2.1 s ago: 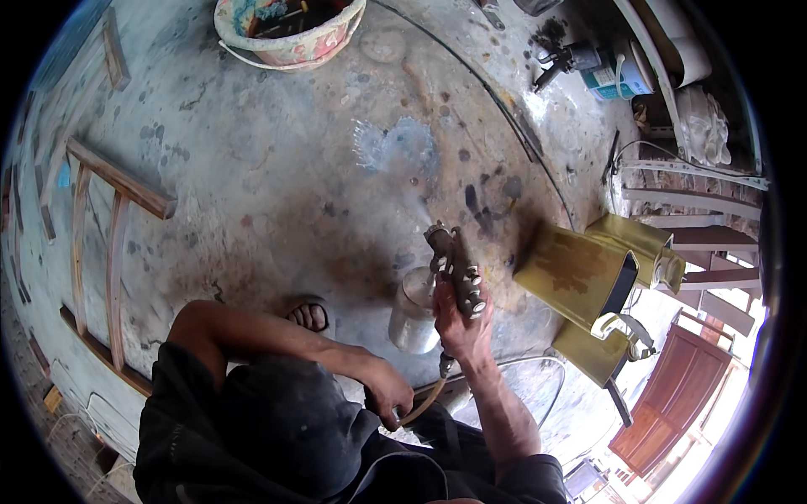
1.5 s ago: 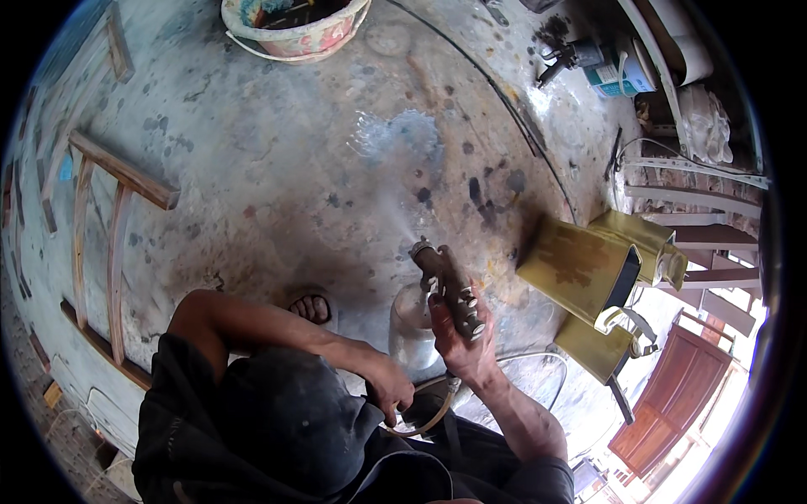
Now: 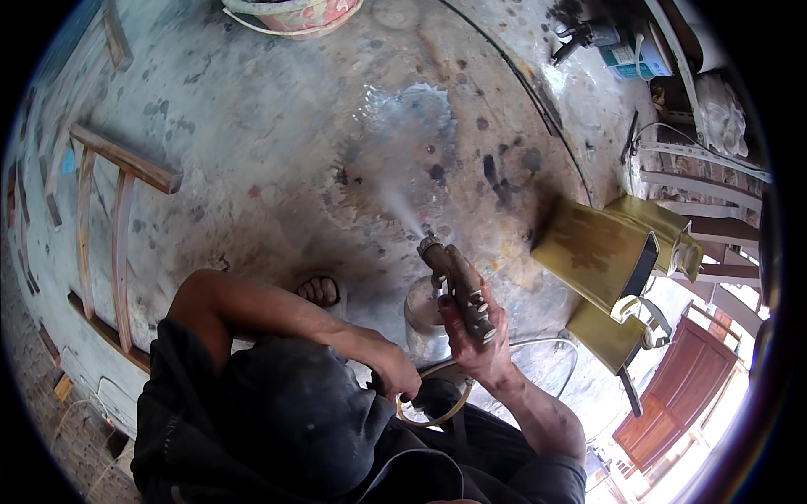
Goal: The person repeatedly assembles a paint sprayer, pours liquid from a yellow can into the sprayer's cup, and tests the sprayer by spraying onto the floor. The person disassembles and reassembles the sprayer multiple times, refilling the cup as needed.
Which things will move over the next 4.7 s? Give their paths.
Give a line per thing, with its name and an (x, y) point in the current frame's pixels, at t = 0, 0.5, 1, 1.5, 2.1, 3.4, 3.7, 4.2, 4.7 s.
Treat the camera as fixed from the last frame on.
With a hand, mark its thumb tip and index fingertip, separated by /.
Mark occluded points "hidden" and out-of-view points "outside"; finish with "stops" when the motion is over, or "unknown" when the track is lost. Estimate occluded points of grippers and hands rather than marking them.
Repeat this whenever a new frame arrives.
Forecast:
metal spray gun: (459, 282) (428, 291) (398, 267) (391, 271) (394, 277) (415, 288) (413, 281) (405, 288) (423, 287)
metal sprayer cup: (426, 320) (403, 313) (373, 289) (368, 292) (372, 298) (388, 306) (382, 303) (381, 307) (390, 305)
tan air hose: (436, 420) (437, 416) (427, 395) (431, 396) (429, 400) (437, 407) (437, 405) (441, 410) (445, 411)
right hand: (441, 307)/(460, 259) (416, 319)/(429, 261) (386, 295)/(398, 232) (383, 296)/(393, 236) (386, 300)/(392, 242) (405, 312)/(416, 257) (405, 303)/(420, 248) (395, 312)/(402, 254) (410, 312)/(422, 259)

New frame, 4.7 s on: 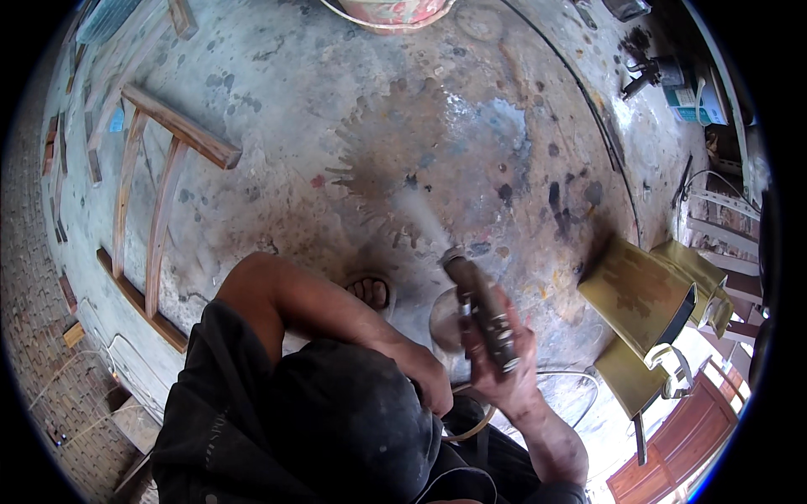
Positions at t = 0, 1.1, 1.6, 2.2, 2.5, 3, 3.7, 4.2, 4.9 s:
metal spray gun: (482, 307) (571, 353) (664, 332) (638, 333) (634, 364) (684, 401) (698, 420) (713, 418) (729, 391)
metal sprayer cup: (446, 320) (510, 370) (548, 269) (526, 253) (516, 272) (490, 277) (474, 232) (479, 219) (483, 197)
tan air hose: (472, 431) (445, 449) (507, 405) (442, 385) (438, 389) (504, 429) (502, 403) (541, 411) (569, 429)
left hand: (415, 424)/(415, 408) (405, 431)/(406, 413) (498, 222)/(537, 248) (499, 204)/(538, 230) (491, 223)/(527, 249) (493, 209)/(519, 249) (468, 144)/(507, 188) (465, 129)/(506, 169) (448, 111)/(505, 147)
right hand: (466, 330)/(485, 279) (535, 372)/(558, 339) (640, 330)/(622, 281) (527, 312)/(614, 233) (522, 308)/(579, 233) (543, 370)/(592, 261) (644, 382)/(644, 297) (638, 434)/(682, 281) (646, 328)/(702, 183)

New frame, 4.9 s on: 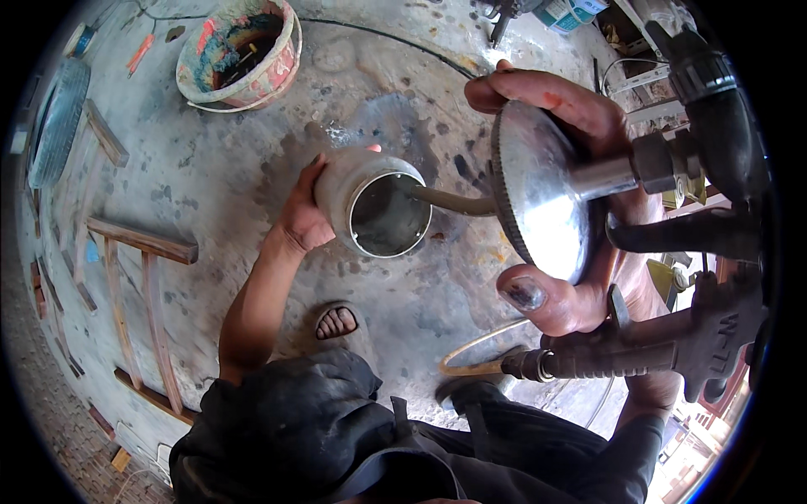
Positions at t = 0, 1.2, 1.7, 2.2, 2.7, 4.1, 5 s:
metal spray gun: (681, 233) (444, 225) (426, 219) stops
metal sprayer cup: (373, 202) (335, 192) (324, 189) (327, 190) (330, 191) hidden hidden
tan air hose: (449, 359) (439, 394) (422, 381) (423, 379) (445, 378) stops
left hand: (310, 151)/(376, 152) (260, 146)/(329, 129) (250, 148)/(318, 126) unknown
right hand: (485, 231)/(499, 67) (460, 256)/(476, 240) (428, 255)/(458, 247) (446, 249)/(461, 233) (448, 389)/(435, 357) outside/(561, 491) outside

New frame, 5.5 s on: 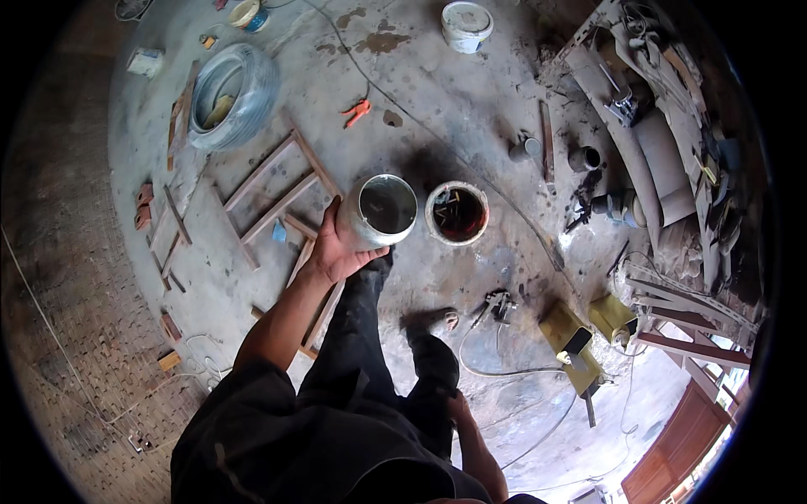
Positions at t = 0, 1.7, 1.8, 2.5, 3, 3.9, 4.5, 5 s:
metal sprayer cup: (378, 212) (405, 36) (406, 36) (425, 19) (438, 12) (402, 34) (395, 39) (417, 94)
white bucket lid: (467, 19) (470, 17) (470, 17) (511, 5) (516, 29) (477, 19) stops
left hand: (334, 197)/(375, 197) (383, 21)/(402, 33) (384, 21)/(403, 34) outside/(414, 16) outside/(421, 5) (386, 14)/(398, 30) (384, 14)/(397, 33) (426, 56)/(435, 87)
right hand: (435, 389)/(449, 389) (480, 48)/(479, 55) (481, 48)/(479, 55) (512, 43)/(508, 45) (510, 72)/(504, 71) (482, 47)/(477, 54) (425, 132)/(438, 140) (391, 245)/(381, 233)

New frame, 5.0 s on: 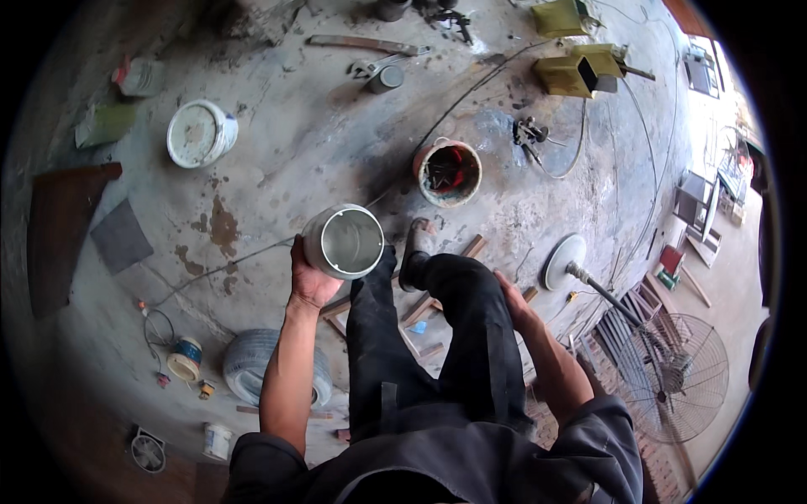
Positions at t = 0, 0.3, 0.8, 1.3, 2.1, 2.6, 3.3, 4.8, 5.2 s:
metal sprayer cup: (343, 241) (399, 235) (532, 224) (616, 191) (570, 120) stops
yellow can with cut-open top: (566, 76) (566, 76) (566, 76) (566, 76) (566, 76) (570, 70) (539, 62) (562, 99) (567, 99)
left hand: (293, 233)/(332, 217) (355, 206)/(401, 204) (532, 197)/(529, 201) (616, 173)/(602, 175) (569, 157)/(566, 149) (568, 137)/(564, 129) (514, 72)/(512, 73) (559, 69)/(541, 61) (565, 69)/(544, 58)
right hand: (496, 273)/(478, 275) (553, 298)/(533, 293) (567, 266)/(567, 257) (637, 208)/(627, 214) (578, 126)/(579, 128) (596, 76)/(599, 60) (593, 74)/(596, 73) (576, 136)/(584, 134) (578, 135)/(583, 134)

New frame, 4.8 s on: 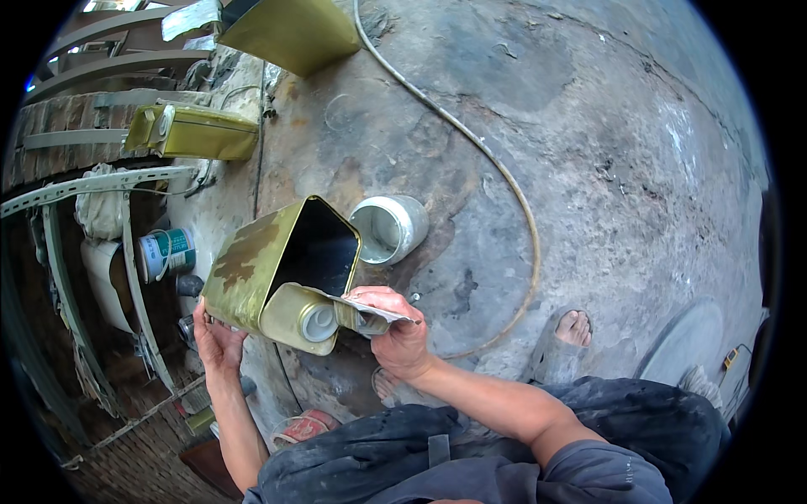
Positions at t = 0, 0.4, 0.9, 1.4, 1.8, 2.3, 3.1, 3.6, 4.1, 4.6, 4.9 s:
metal sprayer cup: (388, 228) (388, 228) (388, 228) (388, 228) (388, 228) (388, 228) (384, 229) (375, 198) (393, 242) (370, 259) (355, 271)
yellow can with cut-open top: (282, 275) (277, 274) (272, 275) (281, 285) (263, 283) (244, 277) stops
left hand: (198, 302)/(214, 287) (186, 305)/(202, 291) (183, 309)/(197, 295) (206, 306)/(224, 291) (253, 325)/(263, 310) (288, 321)/(279, 300) (340, 350)/(326, 332) (346, 348)/(338, 332) stops
right hand: (364, 311)/(358, 298) (361, 307)/(361, 296) (359, 308)/(360, 294) (344, 326)/(344, 304) (276, 349)/(257, 332) (213, 344)/(205, 334) (410, 264)/(372, 188) (396, 236)/(359, 161) (408, 276)/(385, 196) unknown

